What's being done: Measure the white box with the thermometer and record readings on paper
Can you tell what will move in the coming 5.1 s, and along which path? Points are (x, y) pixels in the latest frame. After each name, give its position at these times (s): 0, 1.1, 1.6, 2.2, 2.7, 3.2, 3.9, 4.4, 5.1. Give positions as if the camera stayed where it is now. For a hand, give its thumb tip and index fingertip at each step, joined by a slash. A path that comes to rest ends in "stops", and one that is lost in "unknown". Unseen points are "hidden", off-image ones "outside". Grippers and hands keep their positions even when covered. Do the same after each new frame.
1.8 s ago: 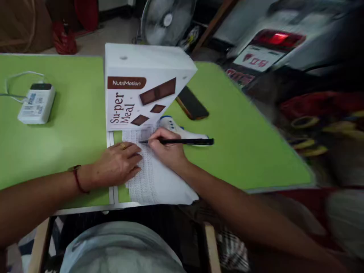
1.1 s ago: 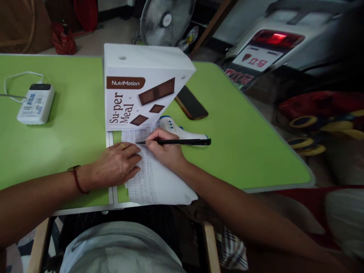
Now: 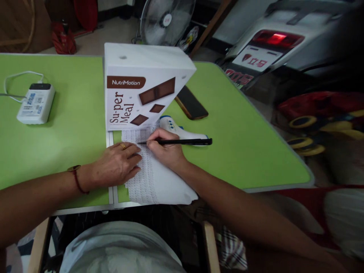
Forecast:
white Super Meal box: (143, 88) (143, 88) (141, 90) (138, 89) (139, 93) (139, 92) (139, 92) (139, 92) (133, 88)
black pen: (175, 142) (179, 143) (158, 162) stops
white and blue infrared thermometer: (180, 132) (180, 132) (180, 132) (203, 91) (165, 109) (158, 112) (158, 112) (158, 112) (158, 123)
left hand: (139, 166)/(137, 161) (138, 166)/(137, 161) (117, 118)/(91, 89) (120, 118)/(112, 101) (124, 120)/(118, 110) (125, 120)/(119, 110) (125, 120)/(119, 111) (124, 120)/(118, 111) (118, 118)/(102, 93)
right hand: (149, 143)/(150, 145) (150, 141)/(152, 144) (157, 143)/(143, 143) (190, 113)/(204, 92) (151, 120)/(144, 117) (145, 119)/(138, 119) (143, 119)/(137, 120) (143, 118)/(136, 119) (157, 140)/(153, 126)

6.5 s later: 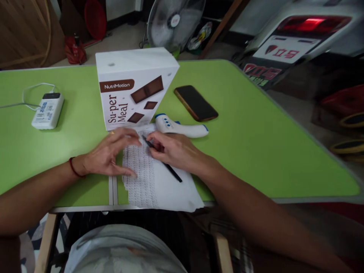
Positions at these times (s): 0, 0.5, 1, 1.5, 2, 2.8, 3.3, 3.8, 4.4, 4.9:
black pen: (164, 161) (179, 145) (175, 135) (175, 135) (171, 137) stops
left hand: (137, 179)/(144, 145) (136, 194)/(147, 159) (139, 194)/(149, 159) stops
right hand: (151, 148)/(145, 144) (159, 134)/(159, 123) (149, 136)/(149, 133) (149, 136)/(151, 137) (149, 136)/(150, 139) (149, 137)/(152, 138) (150, 137)/(152, 139) (150, 135)/(153, 138) (150, 136)/(151, 139) (149, 138)/(151, 140)

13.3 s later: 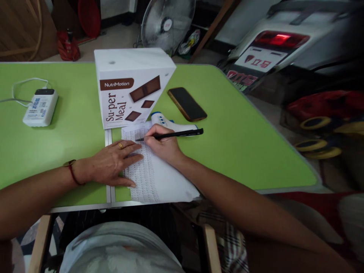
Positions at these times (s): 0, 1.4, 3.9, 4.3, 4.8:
white Super Meal box: (131, 87) (131, 87) (129, 96) (131, 101) (134, 101)
black pen: (170, 135) (172, 134) (148, 163) stops
white and blue infrared thermometer: (172, 126) (172, 126) (253, 75) (156, 113) (156, 115)
left hand: (136, 188)/(142, 157) (137, 189)/(142, 158) (111, 115)/(107, 109) (121, 124)/(116, 113) (122, 125)/(119, 113)
right hand: (145, 138)/(148, 140) (147, 139)/(149, 140) (191, 106)/(197, 88) (141, 125)/(138, 120) (138, 126)/(138, 127)

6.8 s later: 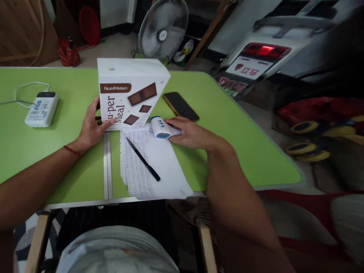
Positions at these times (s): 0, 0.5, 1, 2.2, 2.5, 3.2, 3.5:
black pen: (143, 159) (158, 164) (172, 153) (163, 135) stops
white and blue infrared thermometer: (165, 129) (178, 140) stops
right hand: (165, 137)/(159, 127) (144, 147)/(131, 142) (151, 126)/(141, 129) (141, 132)/(144, 134) stops

